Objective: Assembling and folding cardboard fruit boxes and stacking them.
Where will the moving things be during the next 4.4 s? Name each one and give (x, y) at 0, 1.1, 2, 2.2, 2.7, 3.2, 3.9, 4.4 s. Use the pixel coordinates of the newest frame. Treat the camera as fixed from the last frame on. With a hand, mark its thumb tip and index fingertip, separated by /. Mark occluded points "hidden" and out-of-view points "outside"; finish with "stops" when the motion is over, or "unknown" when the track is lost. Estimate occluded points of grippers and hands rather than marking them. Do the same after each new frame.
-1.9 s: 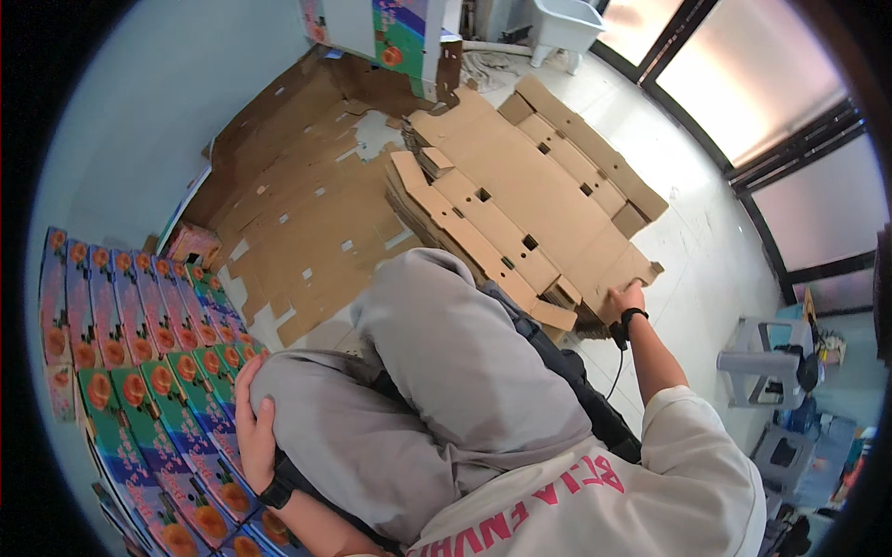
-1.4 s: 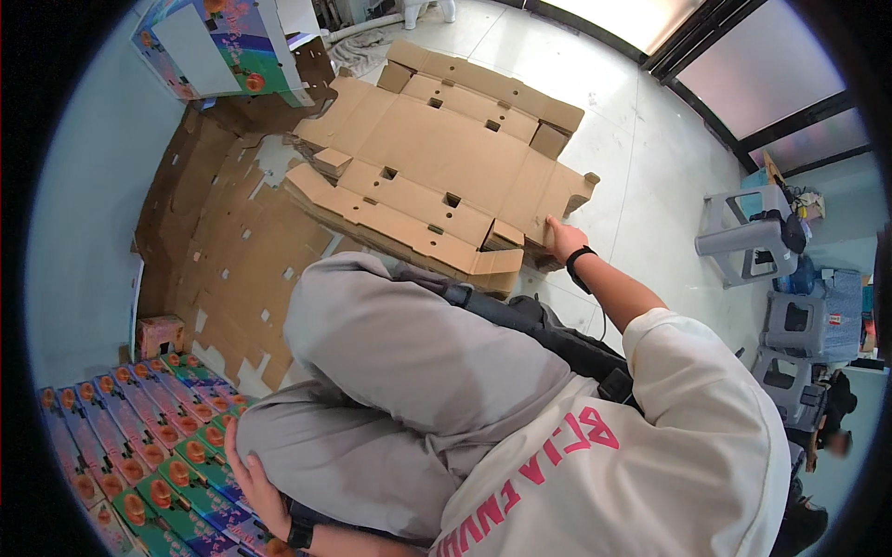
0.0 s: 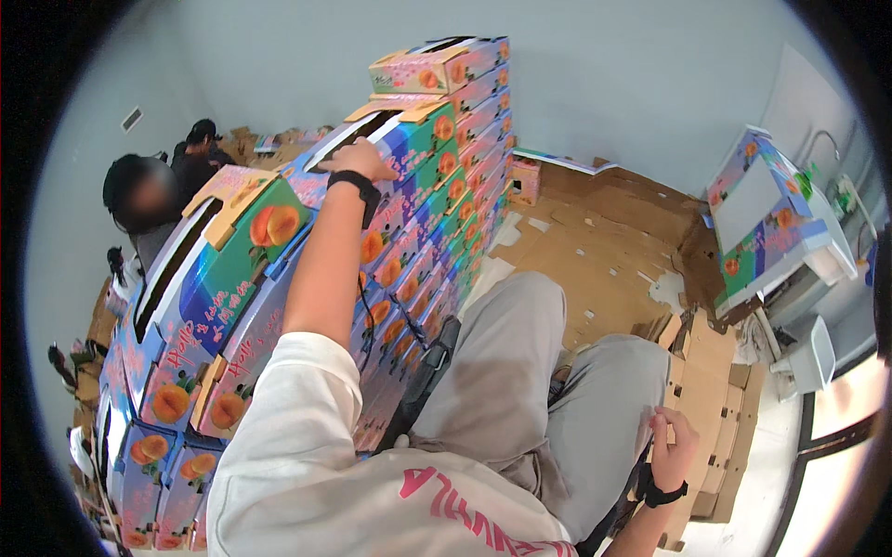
colorful peach-print cardboard box: (379, 153) (575, 377) (570, 374) (572, 372) (570, 376) (571, 378) (571, 376) (572, 367)
left hand: (394, 177)/(359, 150) (487, 427)/(517, 391) (487, 422)/(506, 386) stops
right hand: (662, 417)/(660, 413) (579, 480)/(611, 447) (576, 475)/(611, 446) (579, 478)/(615, 447) (585, 481)/(621, 450) (583, 482)/(618, 451) (589, 477)/(621, 447) unknown

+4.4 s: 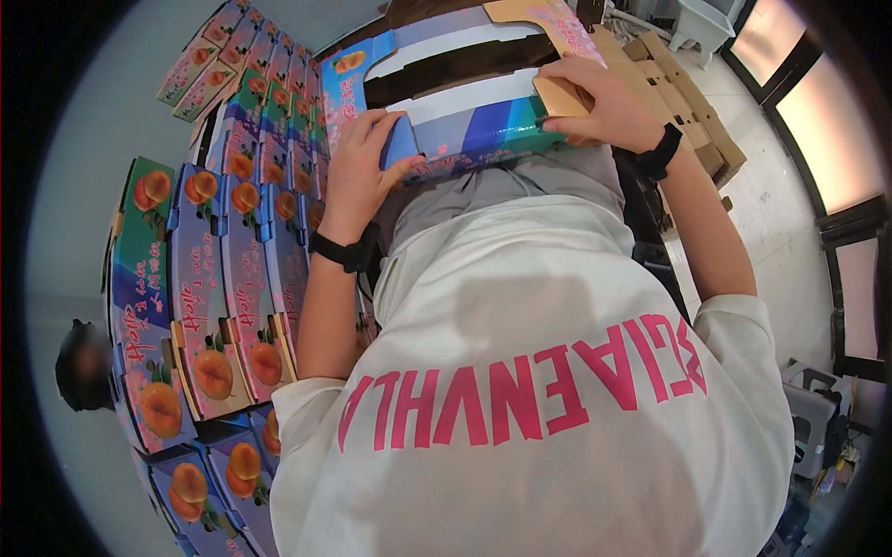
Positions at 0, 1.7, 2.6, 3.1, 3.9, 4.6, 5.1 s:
colorful peach-print cardboard box: (457, 89) (461, 84) (471, 102) (478, 113) (478, 106) (494, 107) (507, 112)
left hand: (418, 160)/(400, 116) (391, 173)/(406, 153) (392, 66)/(386, 32) (399, 72)/(388, 42) (325, 111)/(321, 101) (272, 142)/(290, 142) (304, 82)/(320, 81)

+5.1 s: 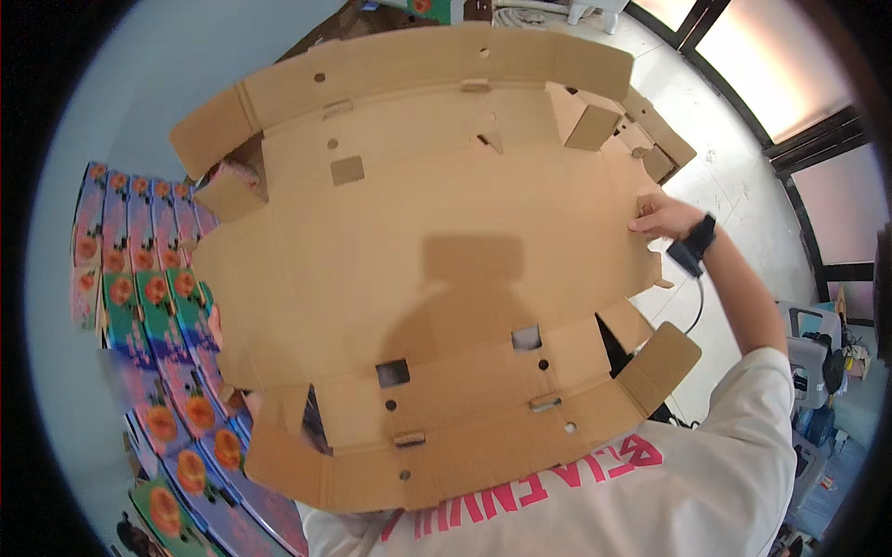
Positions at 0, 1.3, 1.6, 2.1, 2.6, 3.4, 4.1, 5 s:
colorful peach-print cardboard box: (432, 251) (547, 118) (537, 123) (538, 122) (555, 112) (579, 128) (716, 209) (636, 466)
left hand: (198, 274)/(213, 260) (311, 294)/(303, 266) (311, 293)/(303, 266) (306, 286)/(301, 264) (302, 281)/(297, 263) (295, 279)/(293, 259) (289, 287)/(287, 265) outside
right hand: (623, 216)/(629, 225) (668, 225)/(665, 235) (661, 210)/(665, 222) (636, 225)/(659, 231) (633, 225)/(659, 231) (632, 271)/(639, 240) (583, 250)/(565, 243) (565, 213)/(566, 209)

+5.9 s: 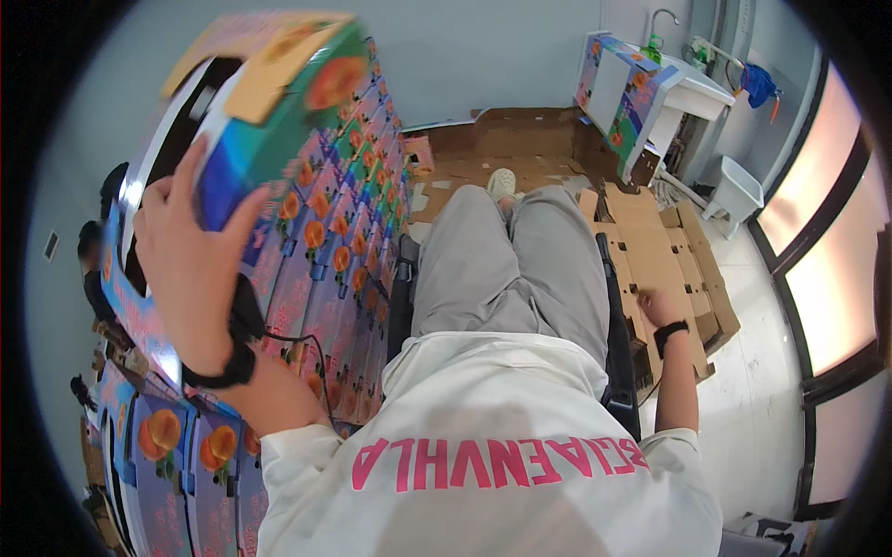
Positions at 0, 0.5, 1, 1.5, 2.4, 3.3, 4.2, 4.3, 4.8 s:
colorful peach-print cardboard box: (223, 174) (525, 218) (518, 228) (518, 228) (524, 230) (532, 219) (670, 237) (671, 256) (657, 259)
left hand: (253, 192)/(205, 137) (537, 280)/(550, 232) (471, 264)/(471, 228) (475, 259)/(471, 228) (422, 222)/(412, 188) (375, 247)/(380, 242) (417, 215)/(443, 207) (420, 222)/(441, 213) (422, 230)/(433, 222)
right hand: (640, 299)/(642, 294) (592, 273)/(592, 238) (574, 267)/(574, 232) (579, 267)/(578, 233) (646, 224)/(644, 200) (686, 278)/(676, 277) (724, 333)/(717, 325) (701, 347)/(693, 343) (667, 333)/(660, 329)

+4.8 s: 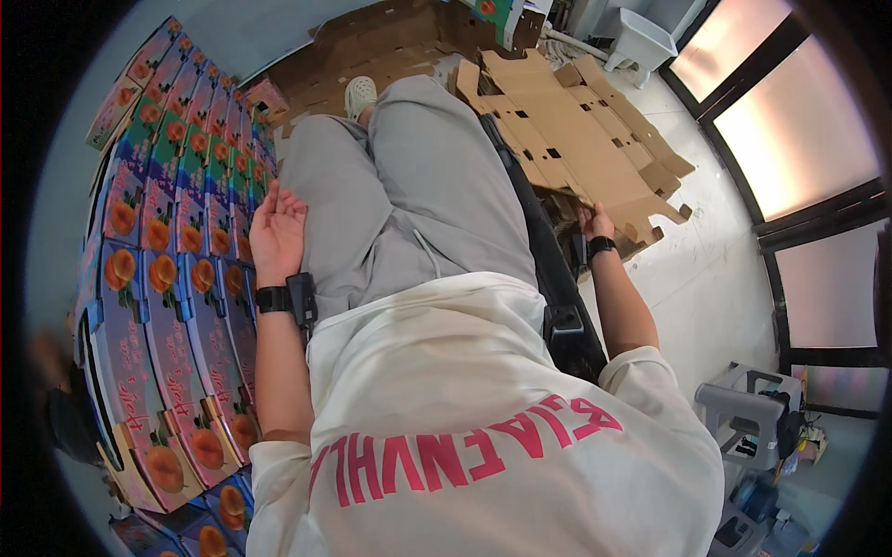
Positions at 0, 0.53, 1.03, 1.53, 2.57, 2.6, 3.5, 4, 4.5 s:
colorful peach-print cardboard box: (574, 139) (581, 151) (591, 163) (607, 157) stops
colorful peach-print cardboard box: (125, 369) (125, 369) (125, 369) (117, 391) (353, 139) (369, 149) (367, 156) (380, 134) (386, 162)
left hand: (266, 198)/(276, 182) (262, 202)/(269, 185) (261, 198)/(269, 183) (108, 291)/(86, 304) (405, 193)/(413, 117) (421, 204)/(431, 132) (255, 191)/(245, 156) (195, 222)/(189, 211) (229, 240)/(247, 228)
right hand: (598, 201)/(589, 197) (571, 210)/(568, 224) (592, 260)/(603, 241) (581, 199)/(585, 189) (529, 156)/(537, 116) (511, 163)/(517, 118) (484, 126)/(485, 84) (585, 128)/(580, 117) (583, 154)/(569, 150)

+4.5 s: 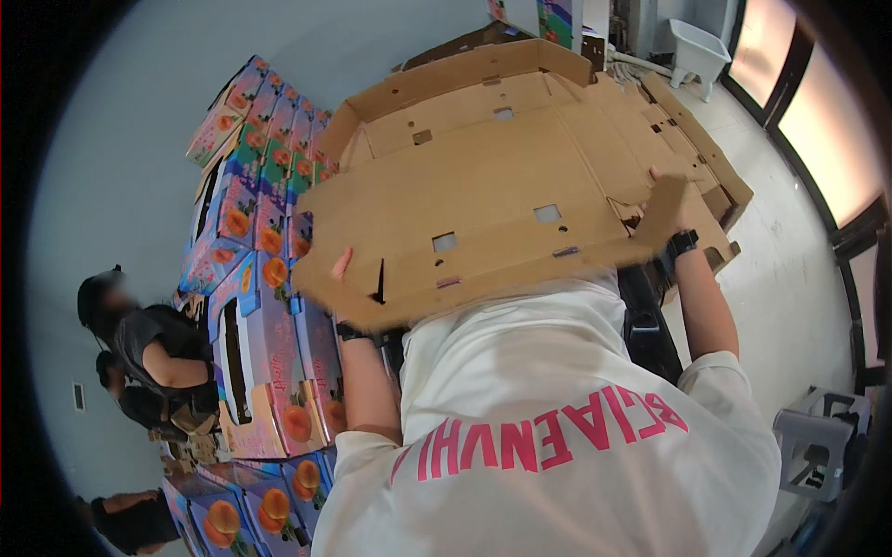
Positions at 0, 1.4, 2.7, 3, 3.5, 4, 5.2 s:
colorful peach-print cardboard box: (481, 188) (640, 157) (669, 174) (652, 168) (634, 176) stops
colorful peach-print cardboard box: (258, 355) (258, 355) (258, 355) (258, 355) (247, 363) (226, 349) (469, 173)
left hand: (339, 251)/(355, 243) (381, 182)/(393, 170) (374, 186)/(380, 177) (346, 187)/(358, 178) (264, 304)/(235, 315) (243, 300)/(205, 309) (418, 235)/(399, 190)
right hand: (655, 173)/(643, 170) (682, 223)/(670, 225) (662, 267)/(684, 258) (660, 268)/(673, 248) (646, 198)/(652, 192) (647, 200)/(652, 193) (549, 196)/(538, 150)

